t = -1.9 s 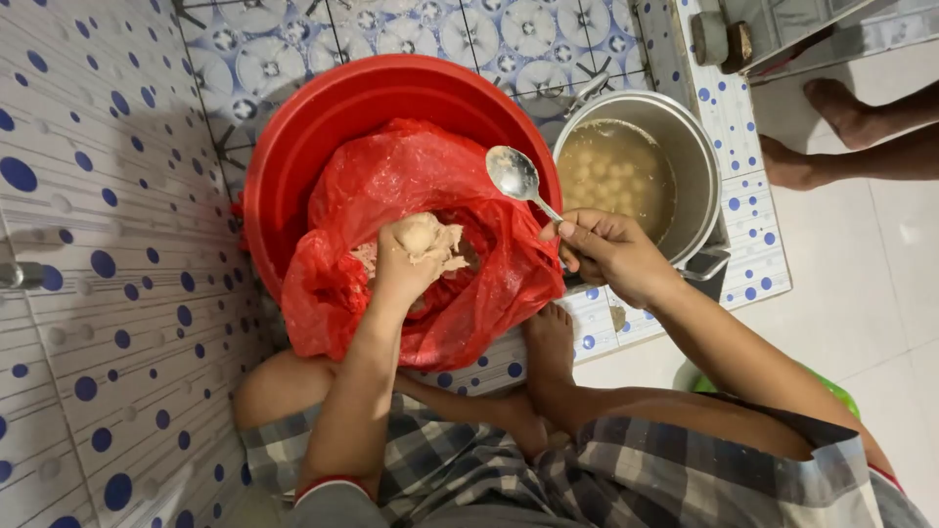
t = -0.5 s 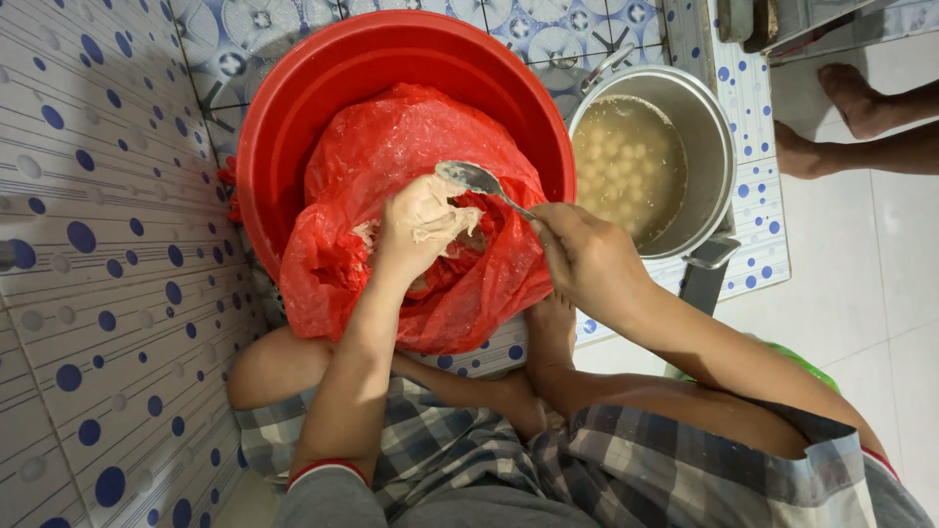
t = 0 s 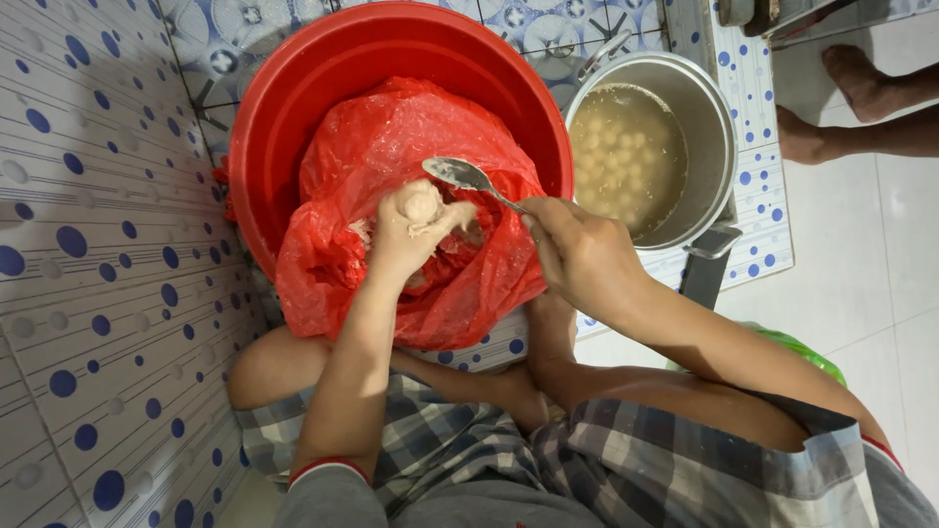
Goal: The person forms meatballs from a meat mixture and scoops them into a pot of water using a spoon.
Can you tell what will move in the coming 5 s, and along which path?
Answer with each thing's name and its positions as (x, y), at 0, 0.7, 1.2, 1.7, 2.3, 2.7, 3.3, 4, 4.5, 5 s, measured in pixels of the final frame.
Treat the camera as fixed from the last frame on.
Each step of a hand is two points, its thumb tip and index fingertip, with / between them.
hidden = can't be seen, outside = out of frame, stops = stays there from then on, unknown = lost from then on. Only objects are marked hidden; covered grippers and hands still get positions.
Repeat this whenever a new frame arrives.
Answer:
metal spoon: (484, 186) (472, 197) (456, 208) (538, 173) (665, 121) (617, 149) (655, 164) (664, 158) (656, 153) (653, 153)
handful of meat paste: (427, 210) (422, 209) (419, 214) (422, 210) (402, 206) (408, 201) (411, 217) (387, 215) (385, 219) (415, 214)
meatball: hidden hidden (418, 204) (511, 151) hidden hidden hidden hidden hidden hidden
left hand: (463, 215)/(442, 219) (460, 214)/(453, 205) (440, 211)/(436, 216) (438, 209)/(425, 218) (411, 210)/(400, 193) (422, 217)/(409, 205) (414, 208)/(415, 198) (407, 203)/(394, 190) (413, 202)/(391, 204) (446, 194)/(439, 188)
right hand: (531, 221)/(524, 207) (525, 229)/(514, 217) (504, 244)/(489, 228) (579, 200)/(567, 203) (673, 147)/(667, 132) (639, 174)/(631, 164) (669, 188)/(665, 190) (685, 183)/(681, 175) (678, 182)/(671, 177) (678, 182)/(671, 176)

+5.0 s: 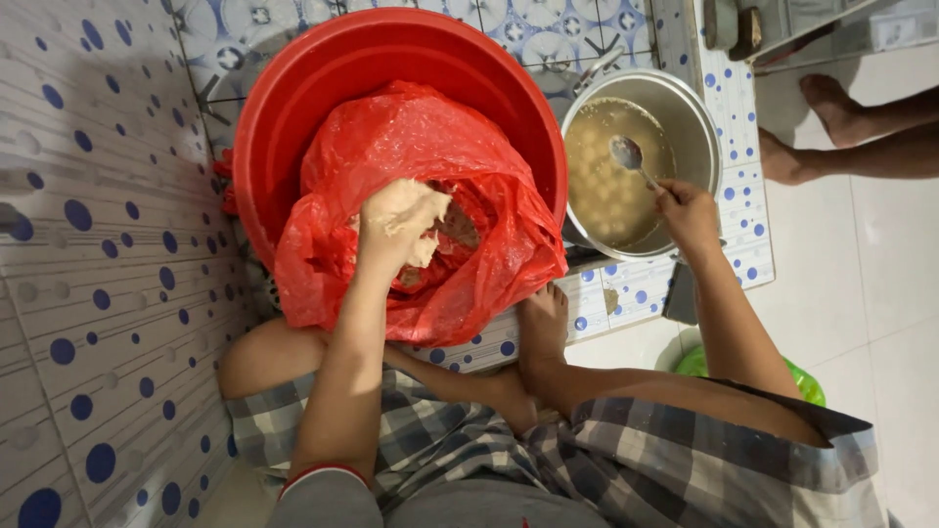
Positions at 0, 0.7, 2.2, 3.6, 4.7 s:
metal spoon: (638, 167) (634, 171) (467, 206) (634, 206) (641, 206)
handful of meat paste: (411, 213) (413, 218) (435, 229) (408, 216) (420, 227)
left hand: (441, 195)/(435, 189) (432, 195)/(434, 200) (448, 198)/(434, 213) (420, 218)/(415, 216) (433, 204)/(434, 220)
right hand: (661, 195)/(654, 189) (656, 195)/(651, 190) (512, 236)/(498, 222) (652, 229)/(649, 223) (658, 230)/(653, 225)

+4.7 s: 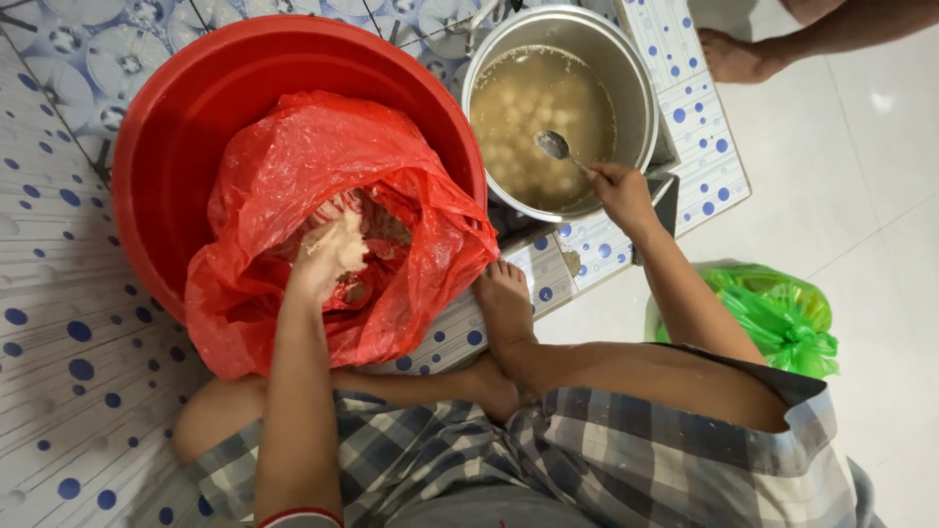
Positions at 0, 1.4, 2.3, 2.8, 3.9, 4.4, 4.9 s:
metal spoon: (568, 155) (562, 156) (563, 155) (562, 155) (483, 149) (376, 224) (405, 240)
handful of meat paste: (340, 243) (350, 236) (348, 241) (348, 238) (352, 240) (369, 249) (362, 239)
left hand: (346, 217)/(354, 232) (382, 230)/(369, 227) (370, 230)/(362, 236) (372, 218)/(369, 214) (376, 225)/(365, 210) (378, 219)/(365, 244) (383, 233)/(379, 227)
right hand: (591, 177)/(586, 171) (589, 173)/(586, 168) (590, 173)/(587, 168) (589, 173)/(585, 168) (526, 179)/(516, 170) (432, 244)/(413, 230) (442, 242)/(435, 243)

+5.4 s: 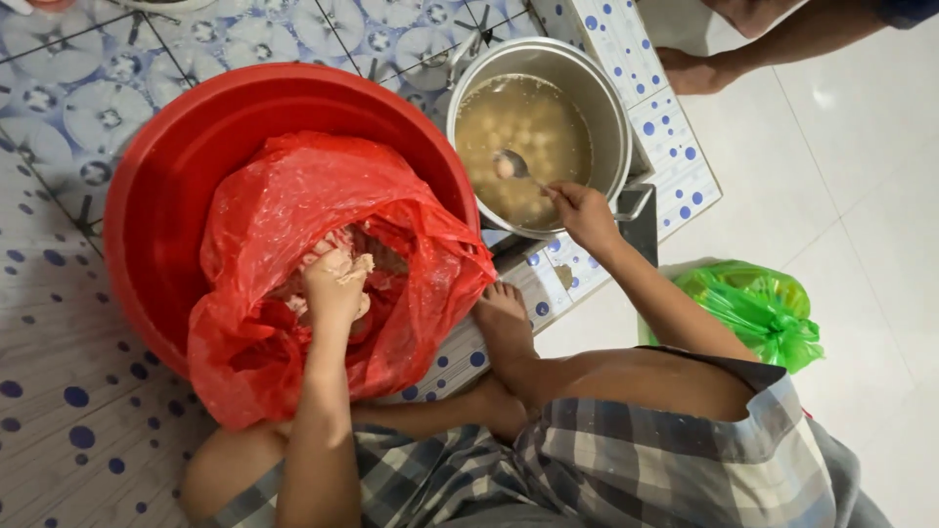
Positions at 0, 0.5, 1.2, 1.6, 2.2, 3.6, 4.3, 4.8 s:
metal spoon: (527, 176) (535, 152) (420, 284) (436, 310) (437, 303) (447, 299) (449, 294) (448, 291)
handful of meat paste: (342, 270) (344, 278) (367, 271) (315, 275) (321, 271) stops
left hand: (358, 253)/(354, 266) (360, 253)/(348, 259) (426, 283)/(405, 260) (335, 263)/(308, 250) (328, 252)/(326, 246) (328, 249)/(337, 248) (323, 248)/(336, 252) (341, 263)/(329, 252)
right hand: (550, 196)/(544, 192) (552, 191)/(545, 178) (451, 288)/(438, 290) (471, 313)/(454, 310) (473, 306)/(458, 304) (481, 298)/(470, 301) stops

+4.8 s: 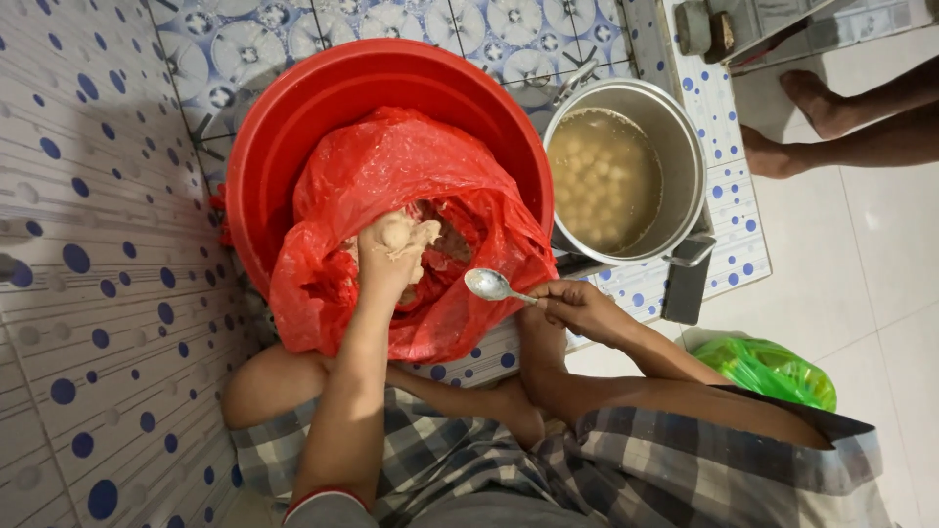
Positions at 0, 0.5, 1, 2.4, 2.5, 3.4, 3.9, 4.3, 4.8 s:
metal spoon: (509, 292) (509, 274) (633, 215) (481, 270) (509, 248) (545, 215) (476, 288) (488, 308) (496, 307)
handful of meat paste: (402, 236) (410, 245) (395, 254) (425, 259) (428, 254) (416, 256) (436, 251) (409, 248) (412, 247)
meatball: hidden hidden hidden (454, 259) (484, 229) hidden hidden hidden hidden
left hand: (422, 241)/(416, 227) (439, 246)/(431, 234) (404, 243)/(415, 251) (451, 260)/(446, 253) (443, 253)/(436, 257) (435, 238)/(427, 234) (462, 255)/(464, 245) (433, 243)/(425, 240) (431, 235)/(433, 242)
right hand: (542, 302)/(530, 303) (541, 291)/(530, 290) (619, 242)/(621, 239) (511, 281)/(503, 281) (541, 267)/(532, 266) (570, 237)/(564, 231) (505, 295)/(497, 295) (519, 316)/(509, 314) (527, 316)/(515, 315)

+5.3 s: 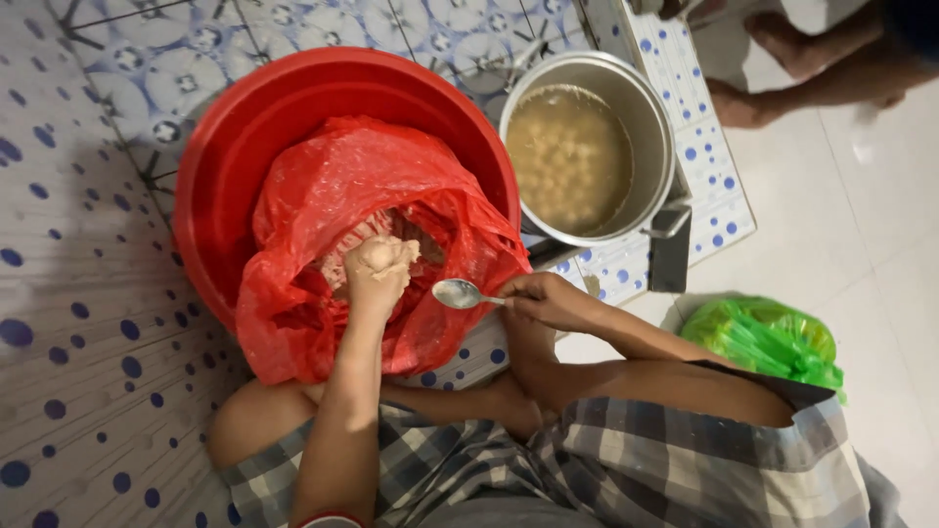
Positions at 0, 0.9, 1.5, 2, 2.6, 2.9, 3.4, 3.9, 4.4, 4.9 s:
metal spoon: (478, 296) (483, 290) (479, 294) (491, 238) (425, 242) (438, 259) (554, 177) (560, 175) (451, 291) (461, 273)
handful of meat paste: (383, 257) (382, 244) (376, 254) (384, 251) (399, 263) (399, 264) (394, 251) (386, 254) (404, 255) (400, 253)
meatball: hidden hidden hidden hidden (392, 251) (409, 254) (535, 165) (544, 166) (554, 167) (554, 167)
left hand: (404, 246)/(399, 251) (403, 234)/(403, 225) (396, 234)/(394, 245) (417, 251)/(404, 228) (419, 246)/(415, 264) (415, 253)/(413, 258) (411, 250)/(404, 250) (399, 242)/(399, 251) (435, 250)/(421, 241) (416, 243)/(423, 240)
right hand: (511, 305)/(501, 305) (516, 296)/(507, 296) (509, 298)/(501, 299) (525, 259)/(512, 248) (472, 265)/(453, 251) (471, 273)/(460, 276) (573, 199)/(568, 195) (579, 199)/(571, 192) (484, 294)/(475, 293) (494, 278)/(483, 279)

